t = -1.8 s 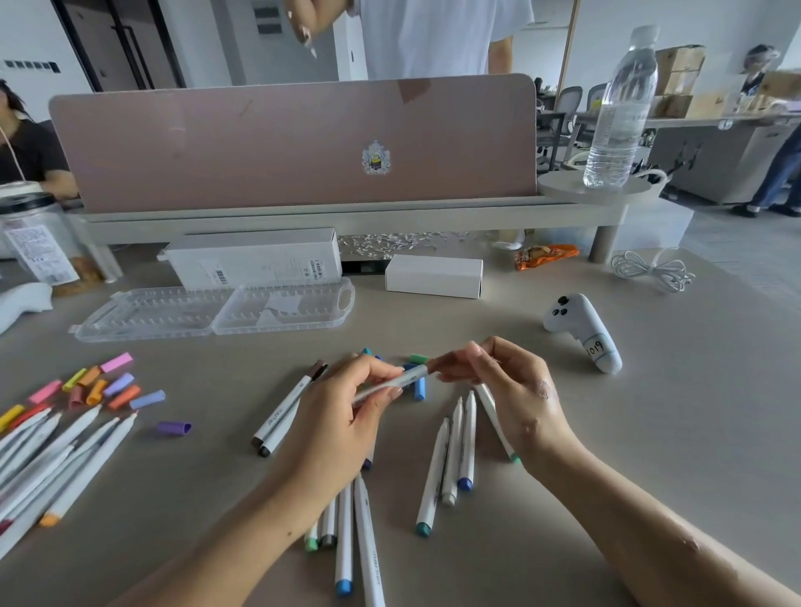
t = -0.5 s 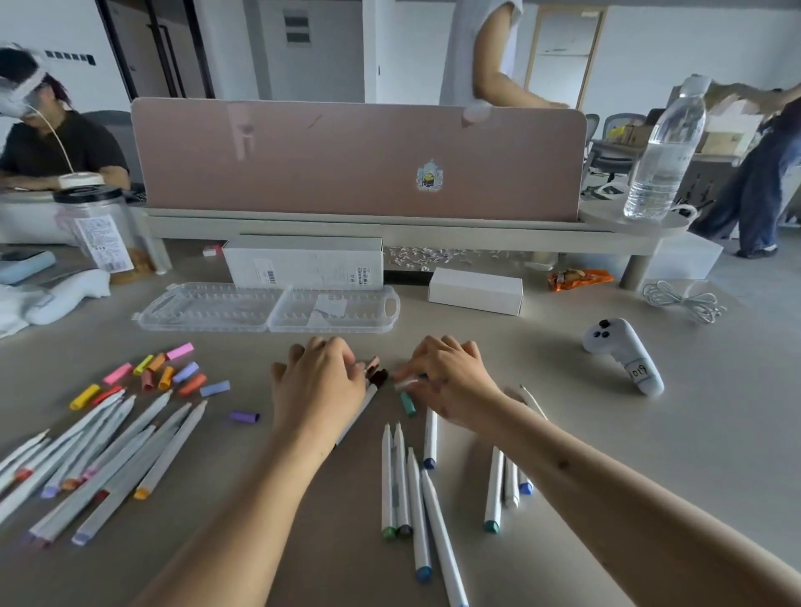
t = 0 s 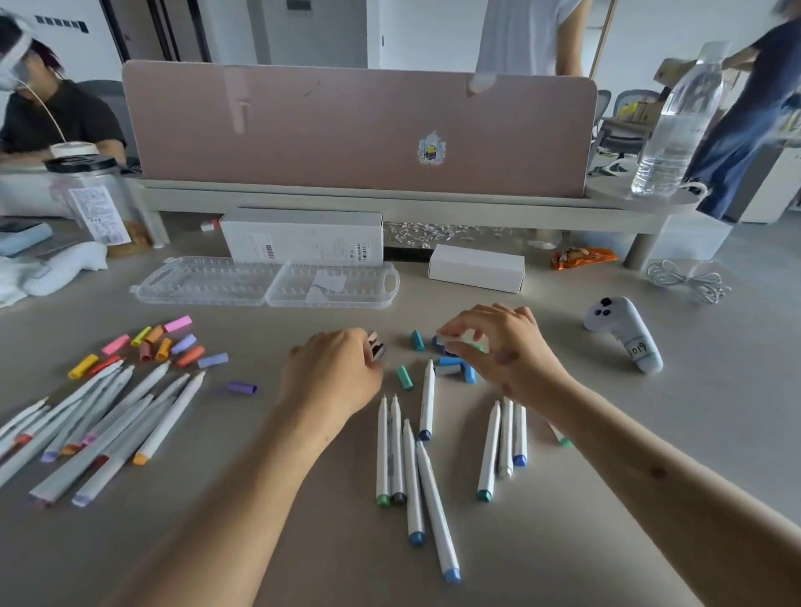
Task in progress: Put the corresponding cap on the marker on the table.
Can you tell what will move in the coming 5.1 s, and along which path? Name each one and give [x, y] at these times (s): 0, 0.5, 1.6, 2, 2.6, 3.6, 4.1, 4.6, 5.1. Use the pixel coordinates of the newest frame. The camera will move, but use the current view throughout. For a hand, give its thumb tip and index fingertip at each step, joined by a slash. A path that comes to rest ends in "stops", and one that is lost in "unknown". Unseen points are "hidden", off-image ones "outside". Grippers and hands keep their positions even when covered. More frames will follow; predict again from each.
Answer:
white marker with pale gray end: [507, 436] [507, 436] [490, 388] [493, 385] [479, 373] [363, 383] [368, 379] hidden hidden
pale gray marker cap: [447, 338] [528, 353] [527, 355] [527, 366] [523, 379] [391, 360] [390, 351] stops
navy marker cap: hidden [465, 353] [465, 353] [465, 353] [465, 353] [465, 353] [463, 352] [501, 338] [519, 336]
left hand: [382, 349]/[368, 353] [528, 423]/[509, 400] [497, 395]/[481, 400] [498, 392]/[488, 389] [487, 378]/[478, 372] [383, 371]/[360, 379] [403, 348]/[383, 352] [450, 382]/[424, 391] [463, 389]/[445, 374]
right hand: [446, 339]/[441, 332] [535, 366]/[529, 354] [544, 350]/[527, 351] [531, 362]/[514, 363] [525, 377]/[530, 379] [489, 352]/[483, 351] [459, 341]/[455, 341] [502, 343]/[494, 314] [529, 331]/[520, 325]

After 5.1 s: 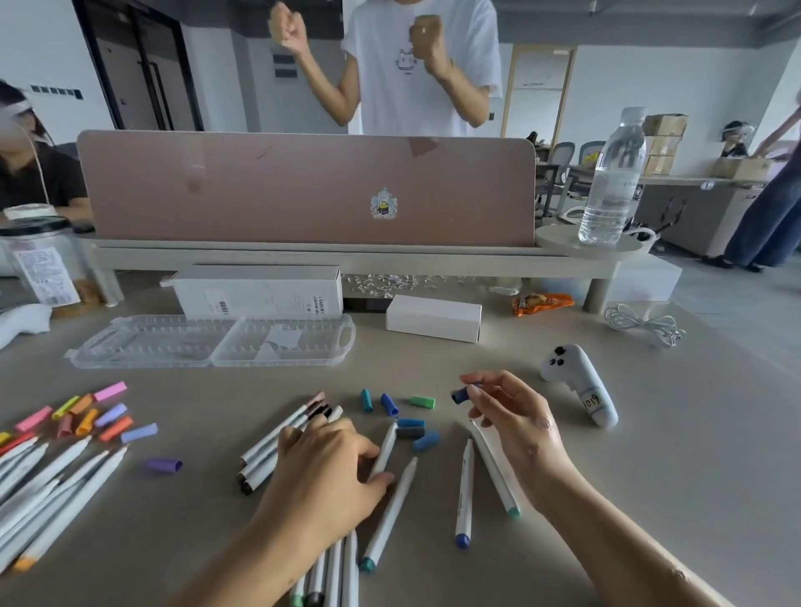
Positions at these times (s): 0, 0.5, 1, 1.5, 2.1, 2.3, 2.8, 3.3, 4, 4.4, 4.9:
white marker with navy end: [380, 461] [386, 438] [389, 428] [376, 412] [313, 454] [312, 460] [303, 455] stops
navy marker cap: [463, 394] [450, 404] [438, 407] [422, 386] [353, 406] [339, 414] stops
mint marker cap: [346, 448] [346, 448] [346, 448] [346, 448] [346, 448] [346, 448] [340, 466] [396, 437] [472, 422] [489, 410] [532, 384]
white marker with teal end: [389, 514] [389, 514] [389, 514] [389, 514] [389, 514] [389, 514] [389, 514] [389, 514] [394, 521] [408, 485] hidden
left hand: [403, 458]/[388, 439] [384, 445]/[386, 434] [391, 431]/[400, 421] [377, 414]/[389, 397] [339, 424]/[315, 439] [336, 428]/[306, 441] [304, 411]/[294, 421] [332, 426]/[315, 429] [436, 491]/[414, 471] [430, 479]/[423, 453] [540, 478]/[485, 460]
right hand: [472, 390]/[464, 383] [457, 400]/[453, 393] [449, 399]/[457, 401] [452, 384]/[430, 384] [397, 426]/[391, 419] [354, 433]/[359, 423] [347, 452]/[336, 437] [395, 435]/[393, 427] [477, 409]/[478, 411] [498, 394]/[499, 397] [545, 372]/[541, 375]

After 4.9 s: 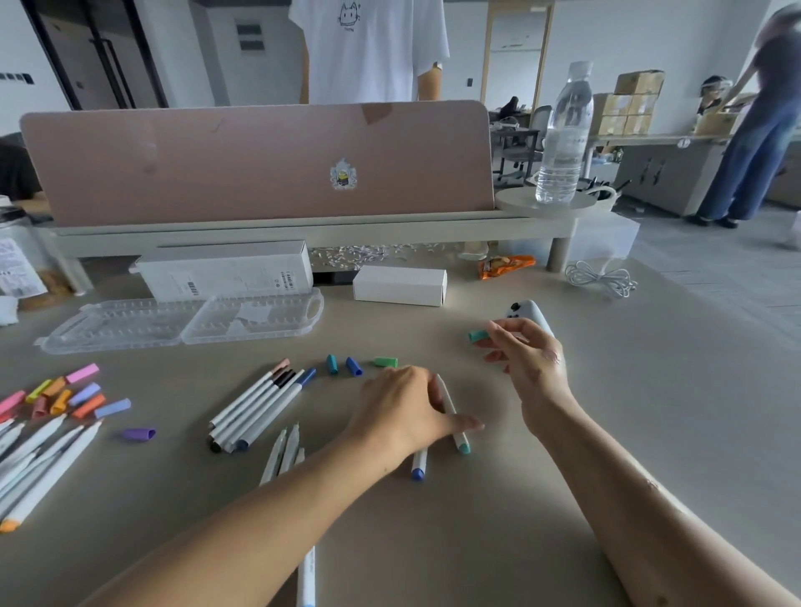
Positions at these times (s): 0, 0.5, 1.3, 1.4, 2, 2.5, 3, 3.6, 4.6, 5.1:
white marker with mint end: [452, 414] [451, 396] [335, 377] [330, 385] [337, 391] [319, 393] [286, 395] [274, 416] [296, 394] hidden
mint marker cap: [478, 335] [485, 332] [427, 351] [415, 357] [399, 365] [374, 382] [321, 376] [303, 384] [323, 367] [323, 367]
white marker with green end: [272, 461] [272, 461] [272, 461] [272, 461] [272, 461] [272, 461] [272, 461] [272, 461] [290, 445] [290, 405]
green marker cap: [386, 362] [386, 362] [386, 362] [386, 362] [386, 362] [386, 362] [386, 362] [379, 361] [362, 378] [356, 380]
left hand: [485, 418]/[438, 407] [455, 399]/[441, 398] [328, 389]/[338, 363] [324, 398]/[334, 370] [327, 404]/[335, 376] [317, 401]/[321, 382] [295, 395]/[291, 386] [279, 387]/[260, 397] [313, 428]/[302, 426] [307, 411]/[310, 395]
right hand: [491, 324]/[489, 327] [497, 322]/[494, 326] [440, 348]/[447, 350] [429, 355]/[436, 361] [412, 362]/[418, 364] [392, 384]/[397, 391] [414, 360]/[394, 357] [374, 357]/[383, 347] [367, 370]/[364, 366] [366, 372]/[360, 373]

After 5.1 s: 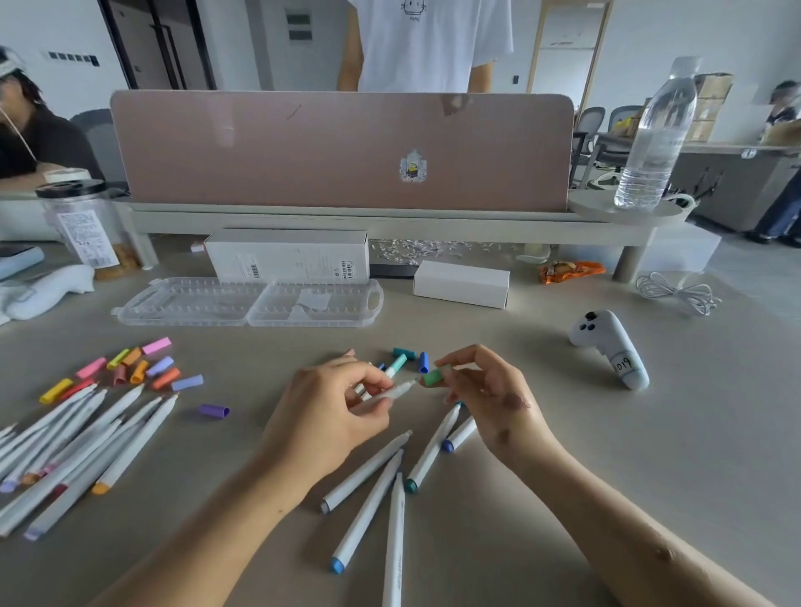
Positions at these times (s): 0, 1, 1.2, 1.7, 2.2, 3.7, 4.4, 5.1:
white marker with green end: [377, 399] [389, 379] [371, 403] [371, 414] [367, 421] stops
green marker cap: [433, 378] [429, 356] [407, 383] [405, 394] [401, 389] stops
white marker with dark gray end: [365, 472] [365, 472] [365, 472] [365, 472] [372, 443] [384, 393] stops
dark gray marker cap: hidden hidden hidden hidden [480, 388] [447, 364] [426, 370] [424, 375]
left hand: [388, 406]/[393, 390] [388, 384]/[403, 365] [382, 405]/[387, 384] [377, 404]/[379, 394] [391, 437]/[394, 421] [395, 396]/[397, 382] [407, 392]/[409, 383] [405, 394]/[403, 391]
right hand: [445, 371]/[440, 372] [452, 355]/[437, 328] [488, 340]/[474, 329] [475, 375]/[464, 373] [472, 384]/[472, 381] [459, 369]/[450, 359] [443, 376]/[440, 370] [446, 376]/[439, 374]

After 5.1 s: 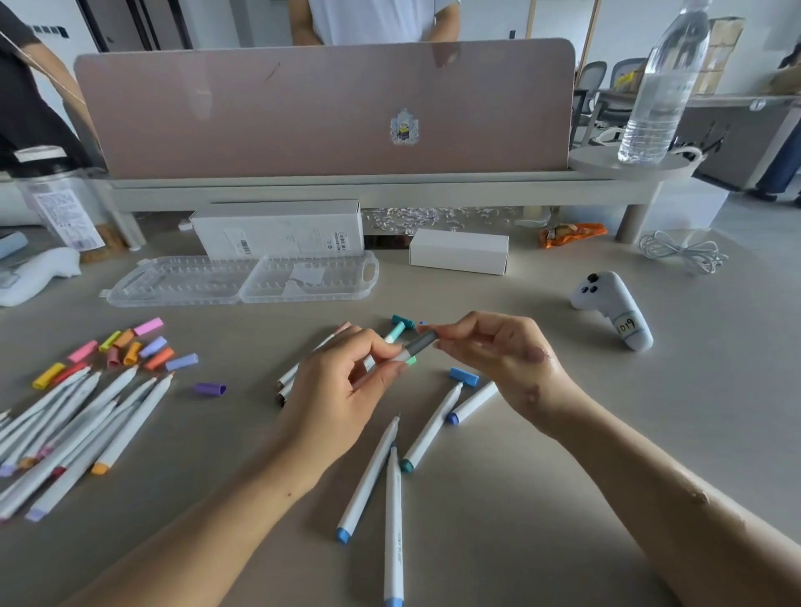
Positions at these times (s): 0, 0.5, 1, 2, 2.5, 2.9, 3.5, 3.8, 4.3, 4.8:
white marker with dark gray end: [386, 364] [377, 395] [359, 412] [359, 412] [359, 412] [359, 412] hidden hidden hidden hidden
dark gray marker cap: [421, 343] [409, 375] [397, 373] stops
white marker with royal blue end: [476, 400] [476, 400] [476, 400] [476, 400] [488, 393] [496, 390] [491, 338] [422, 353] [407, 358] [401, 353]
royal blue marker cap: [422, 331] [422, 331] [422, 331] [480, 318] [561, 308] [553, 309] [546, 304] [507, 318] [478, 337] [448, 335]
left hand: [402, 363]/[400, 360] [403, 387]/[396, 371] [384, 387]/[370, 375] [398, 393]/[392, 385] [515, 393]/[492, 365] [514, 389]/[491, 379] [481, 345]/[473, 345] [421, 363]/[423, 352] [408, 369]/[414, 352] [408, 359]/[404, 352]
right hand: [445, 344]/[437, 342] [503, 314]/[488, 305] [454, 335]/[448, 331] [472, 343]/[481, 314] [559, 315]/[568, 303] [552, 313]/[560, 306] [549, 309]/[557, 301] [509, 325]/[514, 318] [486, 345]/[502, 342] [480, 344]/[460, 328]

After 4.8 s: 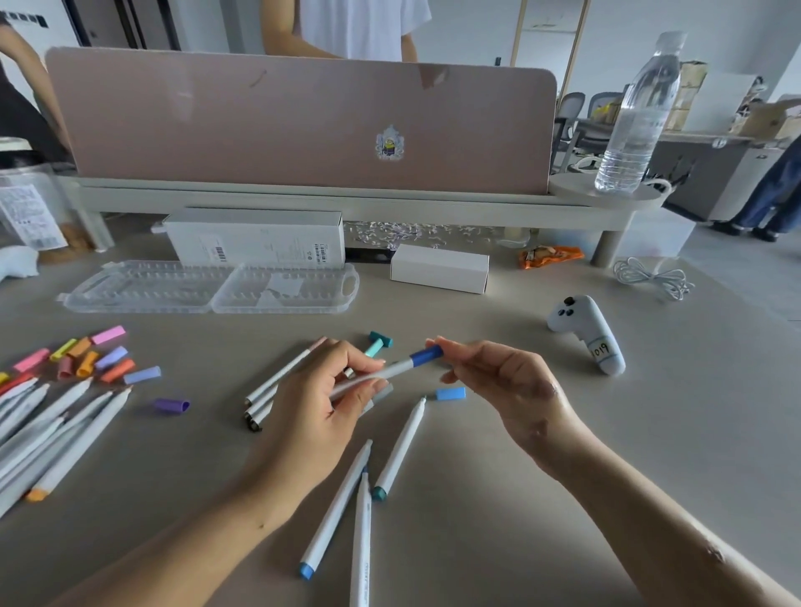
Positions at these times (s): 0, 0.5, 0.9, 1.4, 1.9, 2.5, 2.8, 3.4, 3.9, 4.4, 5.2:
white marker with royal blue end: [376, 377] [358, 422] [346, 436] stops
royal blue marker cap: [425, 355] [401, 400] [395, 396] stops
white marker with light blue end: [362, 541] [362, 541] [362, 541] [362, 541] [366, 444] [373, 394] [376, 399] [367, 393] [350, 373] [333, 423] hidden
light blue marker cap: [451, 393] [451, 393] [453, 393] [441, 383] [449, 371] [439, 369] [431, 372] [411, 376] [390, 357] [396, 381] [396, 381]
white marker with sky blue end: [337, 509] [337, 509] [337, 509] [337, 509] [337, 509] [337, 509] [337, 509] [337, 509] [337, 509] [337, 509] [369, 416]
sky blue marker cap: [452, 359] [452, 359] [452, 359] [452, 359] [452, 359] [452, 359] [452, 359] [452, 359] [452, 359] [457, 367] [434, 370]
left hand: [383, 380]/[379, 373] [381, 411]/[364, 411] [376, 416]/[349, 411] [404, 524]/[359, 480] [402, 445]/[387, 432] [399, 388]/[399, 387] [406, 394]/[406, 386] [400, 393]/[398, 384] [362, 374]/[376, 355] [355, 411]/[359, 391] [379, 413]/[370, 407]
right hand: [458, 366]/[438, 349] [454, 384]/[447, 369] [445, 391]/[446, 386] [440, 382]/[431, 369] [453, 374]/[453, 367] [452, 361]/[457, 363] [444, 370]/[453, 371] [432, 383]/[422, 372] [473, 349]/[461, 342] [459, 373]/[453, 366] [444, 373]/[446, 364]

